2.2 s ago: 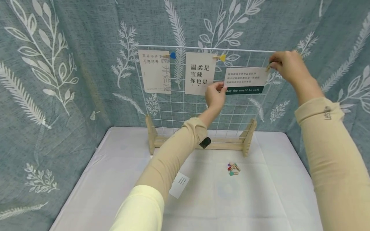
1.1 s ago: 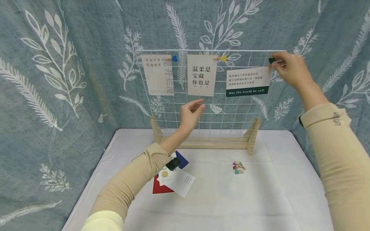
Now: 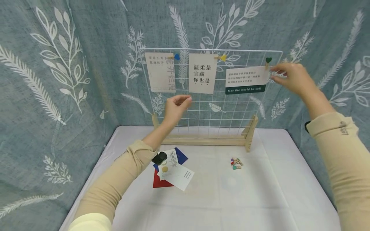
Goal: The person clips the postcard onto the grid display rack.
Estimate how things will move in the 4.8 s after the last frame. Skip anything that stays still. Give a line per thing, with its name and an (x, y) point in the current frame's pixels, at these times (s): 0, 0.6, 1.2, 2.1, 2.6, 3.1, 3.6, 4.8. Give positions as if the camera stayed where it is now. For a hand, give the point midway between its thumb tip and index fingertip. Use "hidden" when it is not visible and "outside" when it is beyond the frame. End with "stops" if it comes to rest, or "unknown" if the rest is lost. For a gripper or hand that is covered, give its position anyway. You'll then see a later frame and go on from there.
left hand: (184, 99) (173, 101) (164, 117) (154, 129) (154, 137) (155, 145) (154, 150) (158, 161)
right hand: (261, 75) (255, 86) (251, 106) (250, 124) (245, 134) (242, 142) (238, 145) (233, 159)

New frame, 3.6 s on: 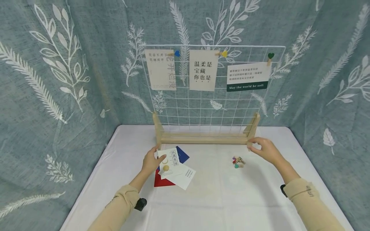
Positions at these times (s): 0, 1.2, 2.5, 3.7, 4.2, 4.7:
left hand: (155, 149) (159, 160) (153, 163) (156, 164) (152, 161) unknown
right hand: (239, 143) (235, 158) (238, 167) stops

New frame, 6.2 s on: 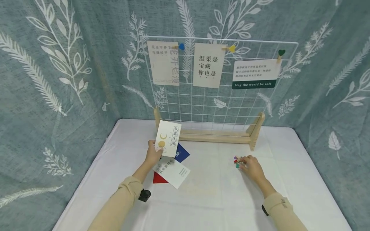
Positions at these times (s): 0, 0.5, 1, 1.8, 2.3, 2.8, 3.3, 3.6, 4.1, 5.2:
cream postcard with gold moons: (168, 139) (172, 139) (173, 140) (170, 137) (173, 127) (172, 119) (171, 115) (171, 112) (172, 109) (171, 109)
wooden clip with teal heart: (238, 166) (239, 166) (239, 166) (239, 170) (235, 167) (230, 161) (226, 156) (221, 148) (213, 130) (186, 93)
left hand: (153, 145) (158, 145) (159, 145) (154, 142) (158, 134) (157, 126) (156, 122) (157, 120) (158, 117) (158, 116)
right hand: (231, 163) (230, 165) (229, 163) (228, 168) (225, 165) (219, 160) (216, 154) (214, 147) (204, 129) (181, 93)

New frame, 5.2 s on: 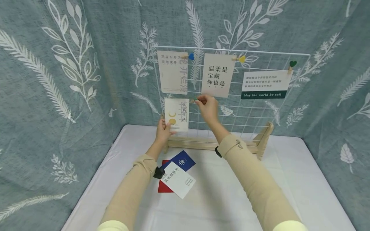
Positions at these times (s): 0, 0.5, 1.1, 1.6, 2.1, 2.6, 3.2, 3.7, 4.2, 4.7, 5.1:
left hand: (164, 121) (162, 120) (163, 118) (161, 116) (158, 115) (158, 114) (161, 118) (160, 126) (161, 136) (162, 148) (162, 156)
right hand: (189, 100) (187, 98) (183, 97) (184, 97) (186, 100) (190, 105) (197, 114) (203, 122) (209, 132) (217, 143) (220, 151)

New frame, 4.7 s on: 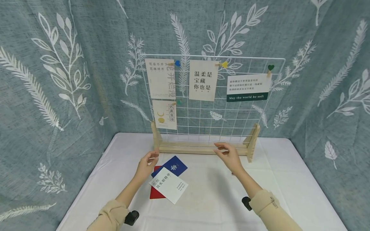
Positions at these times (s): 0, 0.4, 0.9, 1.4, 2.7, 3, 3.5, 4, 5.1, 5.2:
white postcard with black lettering: (169, 185) (169, 185) (169, 185) (169, 185) (167, 182) (168, 182) (167, 182) (167, 182) (176, 180) (176, 178)
left hand: (152, 153) (153, 162) (153, 168) (154, 174) (151, 182) (152, 182) (152, 181) (151, 180) (159, 169) (159, 168)
right hand: (206, 146) (210, 155) (215, 161) (218, 164) (232, 166) (235, 168) (236, 168) (232, 167) (226, 168) (226, 169)

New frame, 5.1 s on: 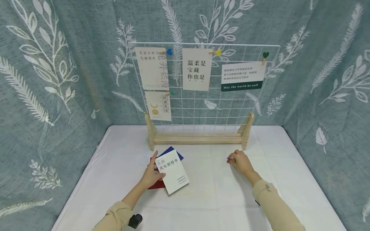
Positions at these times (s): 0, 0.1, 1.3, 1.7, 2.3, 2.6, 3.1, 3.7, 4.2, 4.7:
white postcard with black lettering: (172, 172) (172, 170) (175, 160) (177, 153) (180, 146) (181, 141) (181, 133) (184, 123) (186, 119) (189, 115)
wooden clip with red heart: (229, 161) (229, 161) (230, 165) (229, 168) (229, 165) (230, 159) (232, 159) (233, 150) (232, 147) (230, 145)
left hand: (155, 162) (155, 161) (161, 156) (162, 149) (165, 142) (166, 138) (166, 129) (169, 120) (170, 116) (173, 112)
right hand: (221, 158) (221, 158) (222, 166) (221, 167) (220, 163) (221, 159) (222, 158) (224, 150) (222, 147) (220, 144)

